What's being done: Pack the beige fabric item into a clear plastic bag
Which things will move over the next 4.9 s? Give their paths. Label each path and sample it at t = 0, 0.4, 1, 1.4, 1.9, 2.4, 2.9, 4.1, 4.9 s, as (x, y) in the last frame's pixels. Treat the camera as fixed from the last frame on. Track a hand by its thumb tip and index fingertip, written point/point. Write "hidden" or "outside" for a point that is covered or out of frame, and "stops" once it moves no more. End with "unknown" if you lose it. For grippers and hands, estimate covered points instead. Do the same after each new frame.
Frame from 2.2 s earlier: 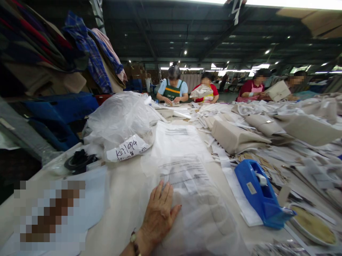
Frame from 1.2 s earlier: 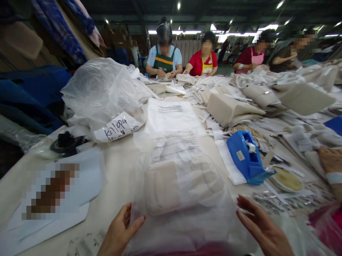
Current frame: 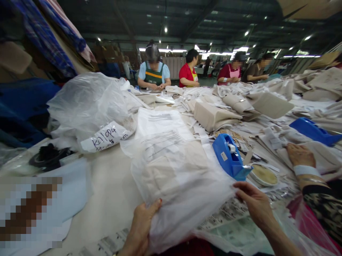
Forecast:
clear plastic bag with beige fabric item: (176, 178) (190, 175) (195, 177) (191, 178) (187, 175) stops
left hand: (162, 199)/(161, 201) (203, 208)/(201, 205) (140, 179)/(143, 182) (128, 175)/(132, 176) (122, 180)/(127, 178) (133, 188)/(139, 184) (145, 195)/(150, 194) (156, 208)/(163, 200) (158, 195)/(173, 193)
right hand: (232, 189)/(234, 186) (217, 226)/(212, 217) (232, 236)/(231, 234) (239, 240)/(243, 241) outside/(227, 254) (213, 247)/(212, 238) (192, 224)/(188, 214) (175, 215)/(171, 211) (192, 215)/(186, 215)

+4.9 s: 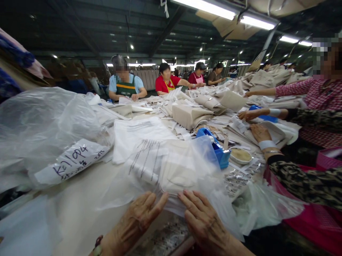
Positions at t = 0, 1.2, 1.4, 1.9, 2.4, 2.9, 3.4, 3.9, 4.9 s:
clear plastic bag with beige fabric item: (176, 173) (176, 173) (177, 172) (177, 173) (176, 170) (177, 166) stops
left hand: (149, 206)/(166, 197) (159, 213)/(166, 208) (161, 210)/(164, 210) (157, 209)/(160, 219) unknown
right hand: (190, 213)/(184, 217) (186, 217)/(185, 222) (189, 217)/(184, 221) (196, 218)/(187, 223) (190, 197)/(193, 205) (186, 186)/(190, 193) (205, 187)/(210, 192) (228, 213)/(223, 199) (221, 143)/(222, 150)

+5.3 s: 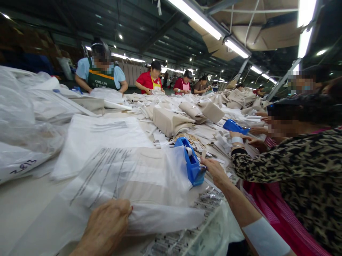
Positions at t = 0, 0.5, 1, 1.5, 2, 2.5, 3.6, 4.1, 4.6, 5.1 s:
clear plastic bag with beige fabric item: (142, 185) (144, 185) (142, 186) (133, 182) (136, 179) (133, 183) (134, 185) (136, 185) (139, 183) (140, 183)
left hand: (122, 210)/(123, 222) (123, 208)/(124, 221) (130, 206)/(123, 219) (129, 210)/(126, 220) (127, 211)/(131, 219) unknown
right hand: (200, 158)/(200, 165) (210, 173)/(210, 178) (206, 188)/(210, 194) (141, 226)/(140, 235) (139, 202)/(146, 196) (135, 233)/(125, 219) (135, 229)/(129, 218) (137, 229)/(130, 216) stops

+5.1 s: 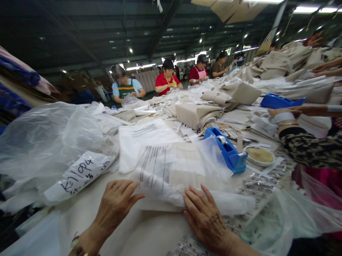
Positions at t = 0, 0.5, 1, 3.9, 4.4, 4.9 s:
clear plastic bag with beige fabric item: (183, 172) (184, 173) (182, 173) (177, 180) (165, 185) (165, 173)
left hand: (141, 192)/(137, 187) (141, 185)/(144, 189) (141, 190)/(144, 195) (140, 192)/(141, 195) (141, 192)/(141, 195) (137, 194)/(139, 195)

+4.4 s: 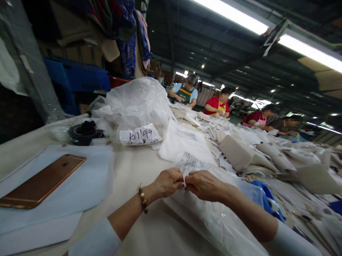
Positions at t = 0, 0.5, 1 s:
clear plastic bag with beige fabric item: (211, 199) (213, 188) (214, 186)
right hand: (188, 186)/(187, 191) (181, 191)/(191, 188) (188, 186)/(191, 185)

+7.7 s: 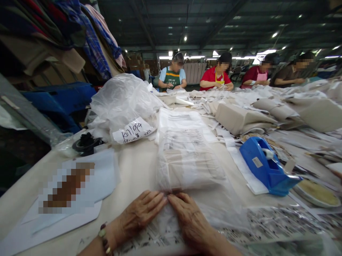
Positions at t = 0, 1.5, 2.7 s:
left hand: (154, 210)/(168, 204) (159, 184)/(159, 190) unknown
right hand: (179, 215)/(166, 200) (225, 188)/(227, 202) (223, 182)/(226, 191)

